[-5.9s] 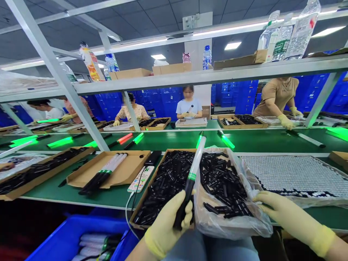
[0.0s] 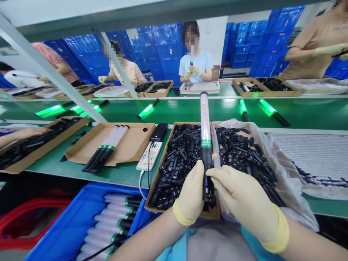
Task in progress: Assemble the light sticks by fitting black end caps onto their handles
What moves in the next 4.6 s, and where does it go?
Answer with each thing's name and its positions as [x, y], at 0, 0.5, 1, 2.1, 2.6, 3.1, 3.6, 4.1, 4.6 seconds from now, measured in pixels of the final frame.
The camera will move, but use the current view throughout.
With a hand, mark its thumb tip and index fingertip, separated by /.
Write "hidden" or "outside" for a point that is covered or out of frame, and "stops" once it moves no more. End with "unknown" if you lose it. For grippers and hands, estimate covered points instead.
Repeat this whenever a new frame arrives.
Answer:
light stick with black handle and green band: [206, 148] [216, 150] [228, 152] [209, 136] [222, 144] [236, 154] [230, 157] [224, 155] [208, 149]
small blue battery: hidden hidden hidden hidden hidden [299, 160] [238, 174] hidden hidden
left hand: [201, 160]/[214, 155] [215, 159]/[224, 164] [220, 161]/[226, 156] [207, 142]/[213, 138] unknown
right hand: [214, 177]/[207, 177] [235, 181]/[221, 161] [252, 182]/[238, 164] [331, 172]/[324, 177] [299, 166]/[305, 168] [309, 160]/[308, 169] [245, 172]/[239, 177] [229, 181]/[223, 181] [250, 179]/[242, 178]

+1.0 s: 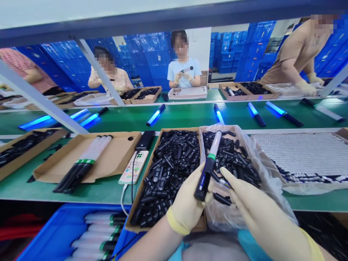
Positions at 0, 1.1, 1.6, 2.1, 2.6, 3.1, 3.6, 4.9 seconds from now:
light stick with black handle and green band: [210, 161] [191, 146] [203, 154] [217, 164] [211, 167] [207, 165] [191, 159] [179, 165]
small blue battery: hidden hidden hidden [277, 163] [218, 185] hidden hidden hidden
left hand: [202, 171]/[210, 165] [188, 153]/[196, 148] unknown
right hand: [233, 192]/[219, 174] [307, 171]/[302, 176] [280, 167]/[286, 169] [285, 163]/[285, 172] [225, 182]/[220, 188] [211, 193]/[206, 192] [236, 185]/[230, 185] [195, 182]/[187, 177]

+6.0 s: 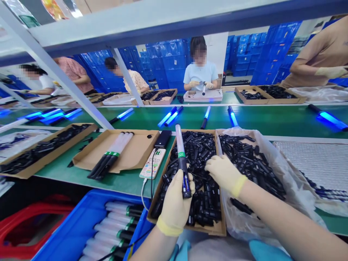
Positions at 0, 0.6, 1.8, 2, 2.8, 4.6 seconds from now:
light stick with black handle and green band: [182, 159] [198, 160] hidden hidden [202, 160] [284, 112]
black plastic cap: hidden [212, 184] [209, 181] [211, 182] [205, 193] hidden
left hand: [184, 170]/[187, 167] [196, 170]/[207, 178] unknown
right hand: [211, 171]/[208, 175] [213, 179]/[207, 172] [213, 181]/[199, 166] [210, 180]/[203, 171] [209, 191]/[200, 176] [317, 182]/[318, 183]

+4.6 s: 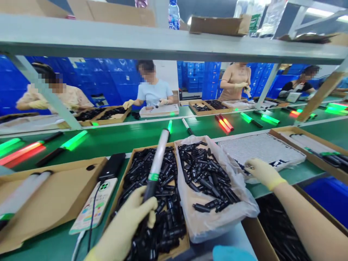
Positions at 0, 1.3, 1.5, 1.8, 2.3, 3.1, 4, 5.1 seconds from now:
light stick with black handle and green band: hidden [187, 169] [185, 167] [187, 168] [194, 172] [195, 165] [198, 174] [142, 181]
small blue battery: hidden [193, 198] [190, 199] [186, 201] hidden hidden hidden hidden
small blue battery: hidden hidden hidden hidden [237, 166] [199, 192] [203, 208] hidden
small blue battery: hidden hidden hidden hidden hidden hidden [223, 183] [160, 206]
right hand: [248, 168]/[248, 168] [201, 208]/[195, 210] [193, 219]/[188, 214] [245, 166]/[246, 165] [237, 164]/[236, 163] [211, 210]/[199, 201] [227, 178]/[226, 175] [202, 178]/[199, 180]

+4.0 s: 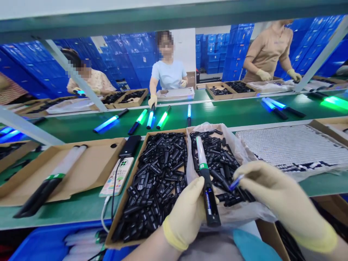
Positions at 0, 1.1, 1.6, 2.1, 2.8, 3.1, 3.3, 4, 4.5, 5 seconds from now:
light stick with black handle and green band: [205, 175] [152, 168] [179, 177] [126, 166] [121, 179] [103, 180] [105, 184] [149, 184] [149, 181] [154, 177]
small blue battery: [235, 183] [164, 194] [188, 209] [142, 191] [131, 209] [116, 207] [119, 214] [156, 217] hidden hidden
black plastic cap: hidden hidden [205, 180] [199, 179] [172, 193] hidden hidden hidden hidden hidden
black plastic cap: hidden hidden hidden hidden hidden hidden hidden [167, 196] [160, 216] [162, 213]
left hand: [204, 177]/[211, 181] [154, 174]/[163, 170] [182, 181]/[191, 184] [130, 172]/[138, 166] [124, 185]/[134, 180] [107, 185]/[118, 178] [110, 190]/[123, 182] [152, 189]/[164, 191] [154, 188]/[164, 182] [154, 185]/[168, 184]
right hand: [243, 178]/[241, 174] [211, 169]/[208, 170] [212, 180]/[207, 178] [204, 183]/[201, 181] [174, 188]/[174, 194] [188, 181]/[186, 179] [163, 209]/[157, 211] [163, 183]/[164, 187] [161, 201]/[157, 208] [168, 195]/[167, 178]

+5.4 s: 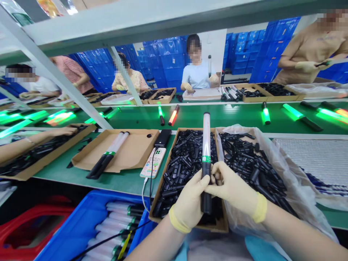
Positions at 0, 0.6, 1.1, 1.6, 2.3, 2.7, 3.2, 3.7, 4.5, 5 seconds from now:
light stick with black handle and green band: [206, 162] [221, 120] [231, 118] [250, 115] [250, 115] hidden hidden hidden hidden hidden
light stick with black handle and green band: [111, 154] [111, 154] [106, 156] [152, 138] [244, 168] [238, 166] [227, 163] [231, 166] [236, 171] [246, 175]
small blue battery: hidden hidden hidden hidden [296, 174] [247, 193] [241, 194] [236, 195] [238, 200] hidden
left hand: [209, 175]/[214, 177] [174, 161]/[181, 162] [114, 159]/[111, 161] [152, 152]/[152, 147] [242, 174]/[250, 183] [238, 173]/[239, 171] [237, 173]/[234, 171] [234, 171]/[240, 175] [237, 176]/[244, 182] [252, 177]/[256, 181]
right hand: [206, 187]/[213, 177] [226, 134]/[230, 140] [239, 122]/[244, 126] [339, 187]/[333, 187] [307, 174]/[303, 167] [252, 196]/[251, 196] [241, 215]/[231, 191] [297, 165]/[302, 165] [306, 163]/[310, 166] [247, 194]/[253, 202]

